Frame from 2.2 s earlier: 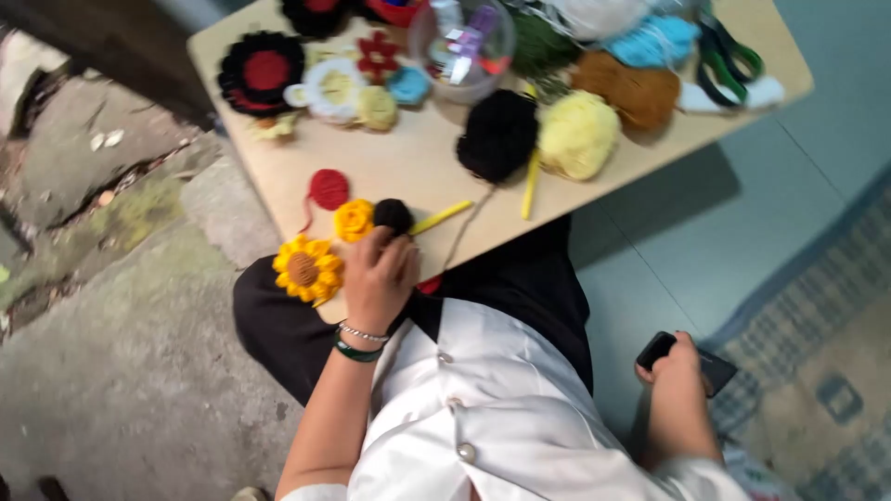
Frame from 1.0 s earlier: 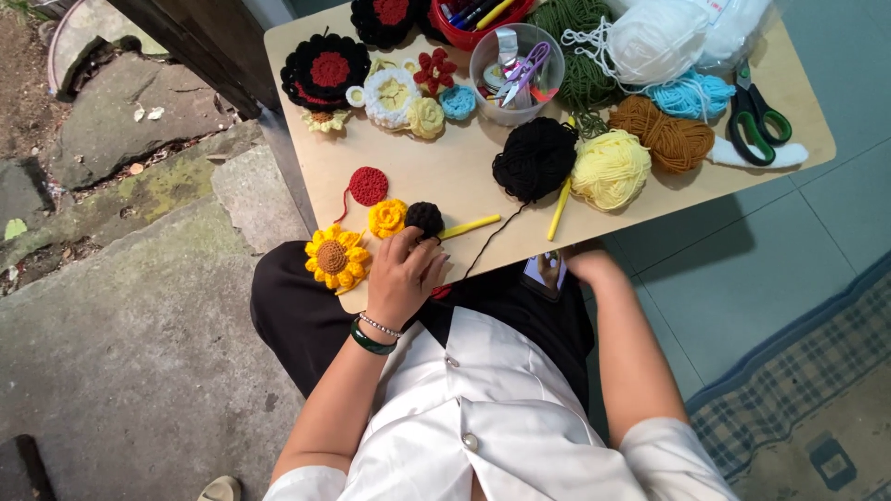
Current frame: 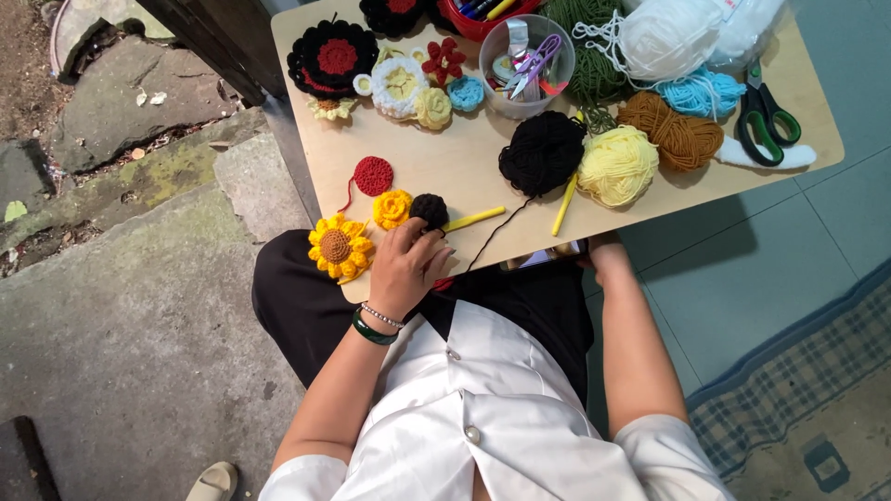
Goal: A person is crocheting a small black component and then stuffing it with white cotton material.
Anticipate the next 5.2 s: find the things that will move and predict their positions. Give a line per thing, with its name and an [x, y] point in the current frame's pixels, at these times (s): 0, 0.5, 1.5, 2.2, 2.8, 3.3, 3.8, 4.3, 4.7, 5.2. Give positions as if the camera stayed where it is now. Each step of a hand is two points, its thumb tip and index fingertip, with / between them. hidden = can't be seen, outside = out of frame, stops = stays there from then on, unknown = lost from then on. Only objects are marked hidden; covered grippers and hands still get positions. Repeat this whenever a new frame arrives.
right hand: [584, 230]/[582, 241] [541, 243]/[569, 230] [540, 249]/[573, 229] [531, 261]/[566, 226] [553, 234]/[572, 216] [560, 236]/[581, 217] [568, 238]/[589, 218] [573, 265]/[573, 246] [570, 266]/[570, 244] [550, 272]/[547, 252]

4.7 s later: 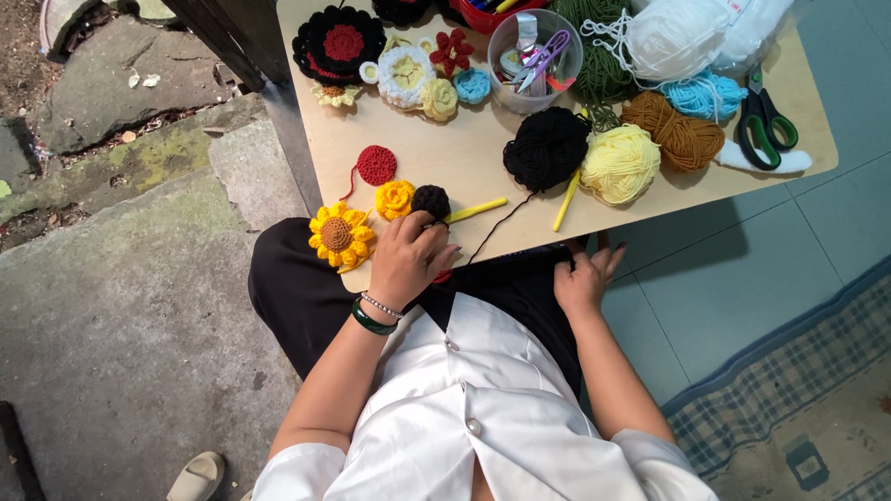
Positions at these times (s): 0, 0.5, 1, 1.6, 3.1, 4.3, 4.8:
black smartphone: [546, 249] [546, 250] [532, 255] [531, 262] [539, 258] [531, 260] [532, 257]
right hand: [567, 265]/[568, 243] [547, 270]/[545, 250] [530, 263]/[549, 233] [535, 282]/[549, 246] [551, 288]/[576, 274] [534, 279]/[553, 239] [532, 285]/[541, 247]

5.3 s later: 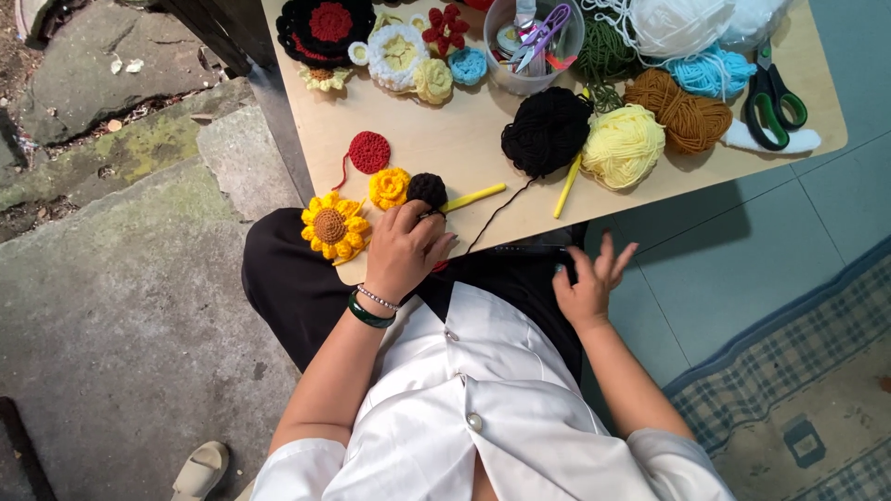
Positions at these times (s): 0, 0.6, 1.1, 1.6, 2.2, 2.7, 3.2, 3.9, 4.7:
black smartphone: [537, 245] [537, 244] [535, 248] [557, 239] [594, 221] [576, 243] stops
small black crochet piece: [426, 192] [426, 192] [426, 192] [426, 192] [426, 192] [432, 181] [425, 174] [445, 174] [432, 218]
yellow-handled crochet hook: [472, 198] [472, 198] [472, 198] [472, 198] [472, 198] [472, 198] [452, 186] [459, 200] [460, 218]
left hand: [453, 235]/[438, 223] [452, 234]/[439, 222] [452, 235]/[438, 224] [450, 235]/[438, 223] [393, 195]/[402, 183] [428, 182]/[423, 154] [420, 177]/[420, 157] [450, 222]/[414, 179] [420, 184]/[435, 176]
right hand: [563, 272]/[570, 251] [538, 271]/[538, 248] [533, 265]/[566, 229] [561, 251]/[589, 221] [594, 229]/[615, 226] [599, 238]/[599, 231] [460, 192]/[457, 182] [464, 209]/[461, 203] [461, 225]/[459, 217]

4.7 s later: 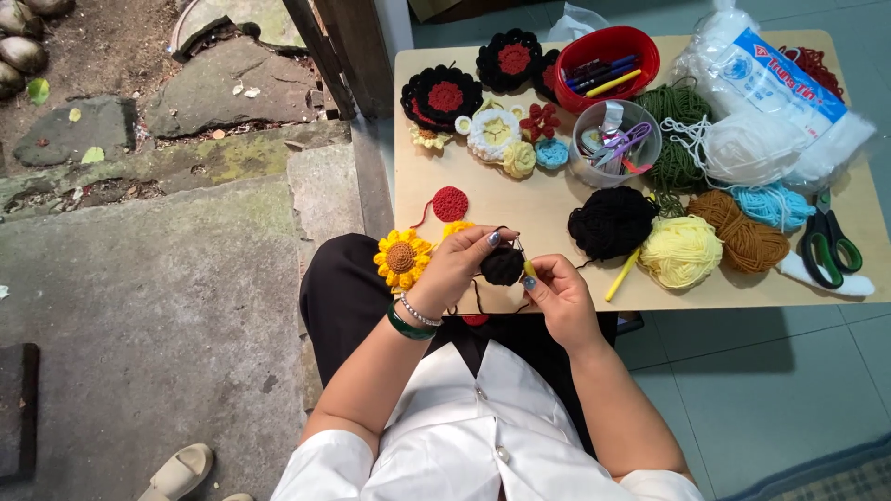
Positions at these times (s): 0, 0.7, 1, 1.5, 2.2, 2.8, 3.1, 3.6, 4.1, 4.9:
small black crochet piece: [503, 264] [502, 275] [506, 296] [513, 309] [509, 290] [503, 291] [510, 294] stops
yellow-handled crochet hook: [529, 270] [531, 292] [536, 294] [540, 305] [546, 293] [556, 292] [562, 295] [552, 289] stops
left hand: [498, 233]/[513, 229] [517, 283]/[519, 227] [513, 294]/[507, 221] [512, 307]/[518, 235] [515, 296]/[503, 219] [510, 298]/[496, 220] [513, 301]/[504, 224] [513, 295]/[499, 220] [460, 247]/[453, 207] [458, 237]/[449, 195]
right hand: [525, 278]/[524, 271] [518, 290]/[517, 264] [522, 297]/[512, 274] [519, 320]/[529, 313] [538, 300]/[530, 285] [561, 298]/[545, 287] [546, 301]/[533, 285] [518, 300]/[518, 289] [519, 302]/[523, 294] [519, 304]/[523, 296]

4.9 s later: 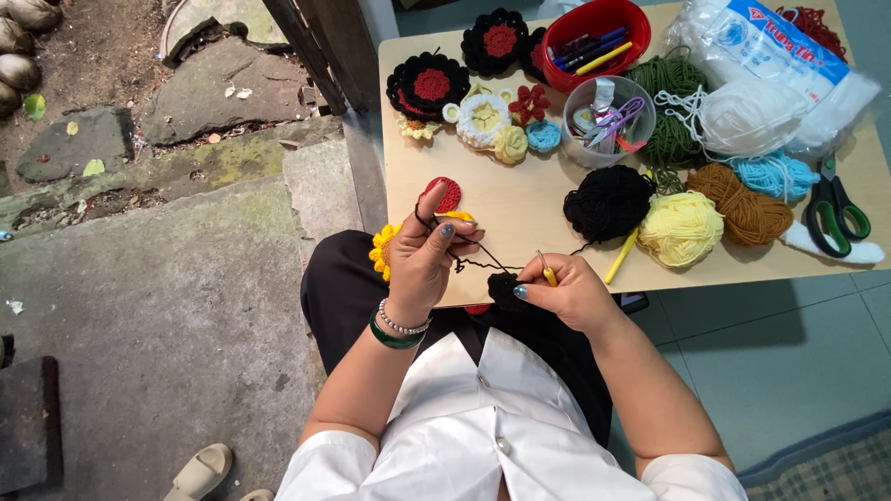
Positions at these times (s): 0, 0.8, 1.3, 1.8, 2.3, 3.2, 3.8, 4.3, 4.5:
left hand: [447, 229]/[436, 186] [503, 292]/[482, 211] [504, 298]/[486, 218] [452, 227]/[443, 177] [418, 209]/[426, 185] [505, 277]/[504, 257] [500, 276]/[500, 252] [511, 294]/[517, 248] [512, 284]/[512, 239]
right hand: [515, 293]/[519, 284] [517, 300]/[520, 282] [521, 294]/[523, 280] [518, 294]/[521, 282] [524, 287]/[529, 275] [531, 287]/[526, 276] [534, 291]/[528, 285] [530, 275]/[525, 278] [533, 266]/[528, 267]

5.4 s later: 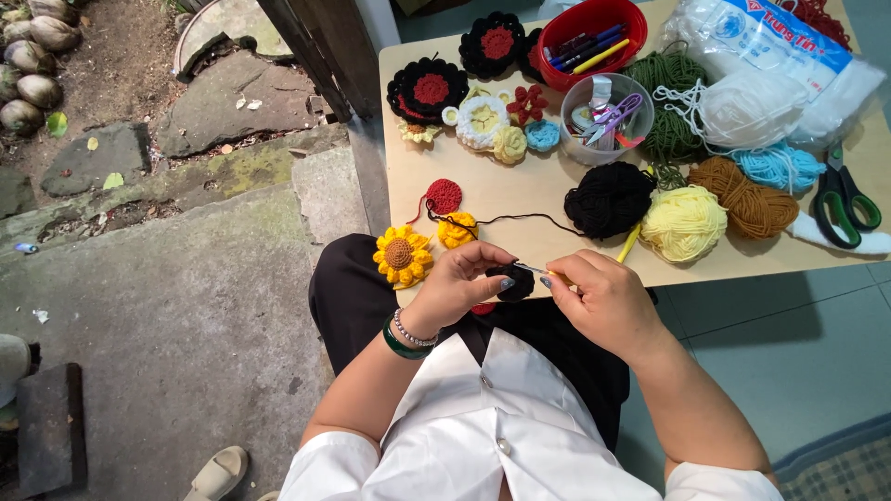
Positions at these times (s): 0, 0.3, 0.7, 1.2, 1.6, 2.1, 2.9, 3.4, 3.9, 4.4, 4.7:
small black crochet piece: [511, 283] [510, 281] [511, 282] [509, 281] [512, 270] [540, 249] [549, 274] [557, 278] [561, 267] [568, 276] [556, 276]
yellow-handled crochet hook: [557, 277] [555, 276] [555, 274] [549, 270] [552, 259] [570, 233] [587, 272] [591, 269] [600, 265] [597, 267] [589, 268]
left hand: [513, 285]/[513, 258] [512, 284]/[512, 260] [514, 285]/[514, 258] [514, 284]/[515, 258] [517, 273]/[518, 248] [552, 252]/[554, 225] [549, 278]/[544, 251] [531, 270]/[532, 266] [538, 291]/[551, 233] [501, 243]/[515, 258] [534, 281]/[512, 264]
right hand: [550, 275]/[549, 274] [552, 275]/[550, 270] [555, 274]/[554, 270] [557, 267]/[557, 270] [568, 256]/[566, 264] [601, 224]/[599, 240] [565, 284]/[551, 256] [576, 280]/[579, 275] [589, 275]/[577, 271] [592, 278]/[589, 276] [580, 280]/[580, 275]

